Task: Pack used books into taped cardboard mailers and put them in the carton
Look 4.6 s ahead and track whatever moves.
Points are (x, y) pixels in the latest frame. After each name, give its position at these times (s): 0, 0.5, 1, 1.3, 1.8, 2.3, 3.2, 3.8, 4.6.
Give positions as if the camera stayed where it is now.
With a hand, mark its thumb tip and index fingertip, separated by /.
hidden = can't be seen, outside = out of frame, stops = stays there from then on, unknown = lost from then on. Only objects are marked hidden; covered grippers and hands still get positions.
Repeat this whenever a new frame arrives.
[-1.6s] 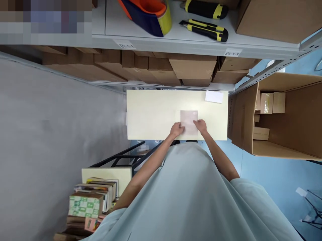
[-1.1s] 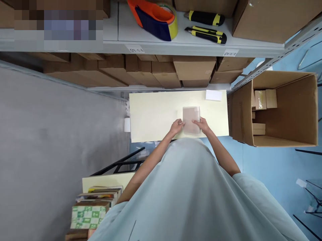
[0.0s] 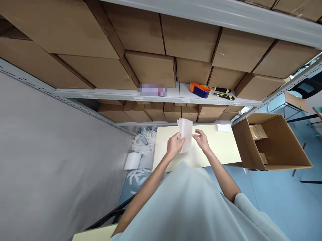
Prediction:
pink booklet in plastic sleeve: (185, 135) (197, 132) (200, 134) (199, 134) (201, 137) (199, 134) (197, 135) (187, 136) (163, 139)
left hand: (186, 137)/(185, 135) (197, 142)/(199, 133) (194, 133)/(193, 137) (195, 132)/(193, 133) (194, 138)/(194, 136) (194, 133)/(191, 136) (185, 137)/(186, 137) (183, 139)/(182, 140) (156, 143)/(156, 139)
right hand: (190, 135)/(194, 131) (202, 129)/(200, 133) (209, 130)/(203, 134) (207, 128)/(204, 131) (208, 135)/(206, 133) (207, 129)/(207, 126) (208, 137)/(204, 139) (196, 140)/(197, 135) (168, 135)/(172, 140)

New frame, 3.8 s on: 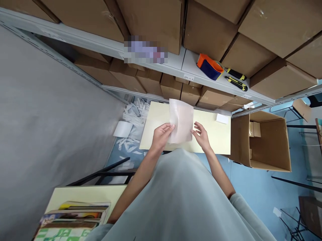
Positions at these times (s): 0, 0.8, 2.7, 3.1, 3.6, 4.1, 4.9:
pink booklet in plastic sleeve: (181, 122) (154, 117) (160, 118) stops
left hand: (176, 125)/(175, 126) (145, 120)/(145, 115) (105, 176)/(101, 177) outside outside outside unknown
right hand: (191, 130)/(193, 123) (160, 114)/(164, 121) outside outside unknown

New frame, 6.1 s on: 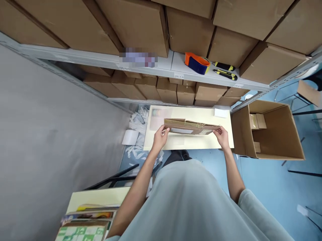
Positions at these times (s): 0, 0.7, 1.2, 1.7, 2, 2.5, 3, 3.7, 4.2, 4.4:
small cardboard mailer box: (191, 127) (192, 130) (194, 125) (196, 124) stops
left hand: (169, 128)/(169, 127) (178, 126)/(177, 124) (175, 128)/(176, 125) (184, 129)/(185, 126) (191, 131)/(188, 125) (186, 126)/(183, 112) (185, 123)/(184, 123) (184, 124)/(184, 122) (185, 125)/(186, 123) (184, 123)/(185, 121)
right hand: (212, 130)/(214, 129) (207, 138)/(209, 139) (210, 130)/(210, 130) (207, 125)/(207, 124) (204, 132)/(205, 127) (210, 127)/(211, 116) (210, 125)/(210, 124) (209, 125)/(208, 124) (210, 126)/(210, 123) (211, 123)/(212, 120)

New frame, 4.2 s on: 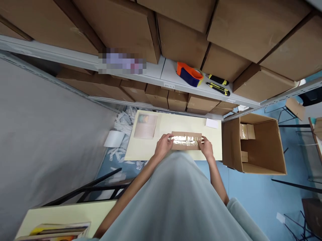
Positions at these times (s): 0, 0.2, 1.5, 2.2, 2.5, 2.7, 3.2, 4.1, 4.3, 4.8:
small cardboard mailer box: (187, 141) (185, 141) (174, 142) stops
orange and blue tape dispenser: (190, 74) (190, 74) (184, 74) (179, 128) (176, 135) (171, 143) (176, 150) (176, 157) (181, 158) (193, 144)
left hand: (172, 139)/(174, 137) (171, 138)/(173, 134) (176, 100)/(177, 95) (171, 141)/(171, 136) (152, 141)/(150, 126) (149, 141)/(151, 129) (159, 150)/(163, 151) (162, 152)/(164, 155) (163, 152)/(166, 155) (161, 140)/(162, 141)
right hand: (199, 140)/(200, 137) (201, 139)/(202, 134) (190, 87)/(189, 80) (172, 139)/(171, 137) (168, 149)/(170, 143) (170, 156)/(171, 148) (180, 160)/(179, 155) (177, 165)/(182, 159) (180, 166)/(187, 164) (192, 150)/(200, 148)

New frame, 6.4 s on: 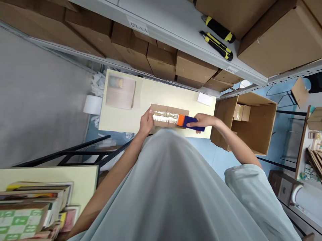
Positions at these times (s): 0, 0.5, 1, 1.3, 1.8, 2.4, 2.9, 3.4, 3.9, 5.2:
small cardboard mailer box: (169, 117) (170, 117) (169, 117) (168, 118) (168, 118) (168, 118) (170, 118) (171, 116) (181, 110) (170, 104)
orange and blue tape dispenser: (191, 123) (204, 122) (201, 122) (203, 106) (172, 6) (176, 5) stops
left hand: (154, 108)/(157, 110) (155, 108)/(157, 113) (153, 109)/(153, 106) (173, 103)/(176, 95) (177, 47)/(179, 18) (143, 106)/(140, 96) unknown
right hand: (185, 128)/(195, 129) (198, 128)/(208, 128) (200, 125)/(203, 126) (201, 110)/(208, 110) (181, 21)/(181, 18) (188, 81)/(195, 71) (182, 117)/(189, 112) (190, 116)/(190, 110) (199, 123)/(200, 117) (190, 116)/(188, 115)

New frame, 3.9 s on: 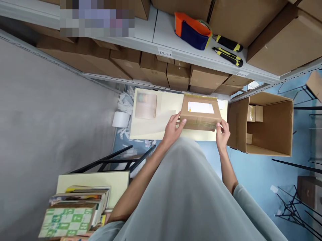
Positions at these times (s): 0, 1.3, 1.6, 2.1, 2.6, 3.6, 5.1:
pink booklet in plastic sleeve: (146, 106) (146, 106) (146, 106) (146, 106) (146, 106) (146, 103) (200, 107)
small cardboard mailer box: (200, 113) (190, 110) (186, 118) (185, 119) stops
left hand: (183, 120)/(182, 112) (170, 112)/(169, 110) (170, 120)/(169, 120) (163, 118)/(162, 116) (130, 112)/(130, 110) (144, 110)/(140, 111) (178, 129)/(182, 125)
right hand: (218, 123)/(217, 118) (208, 118)/(205, 117) (203, 120)/(201, 125) (203, 119)/(207, 115) (148, 110)/(152, 104) (150, 104)/(154, 105) (213, 112)/(210, 106)

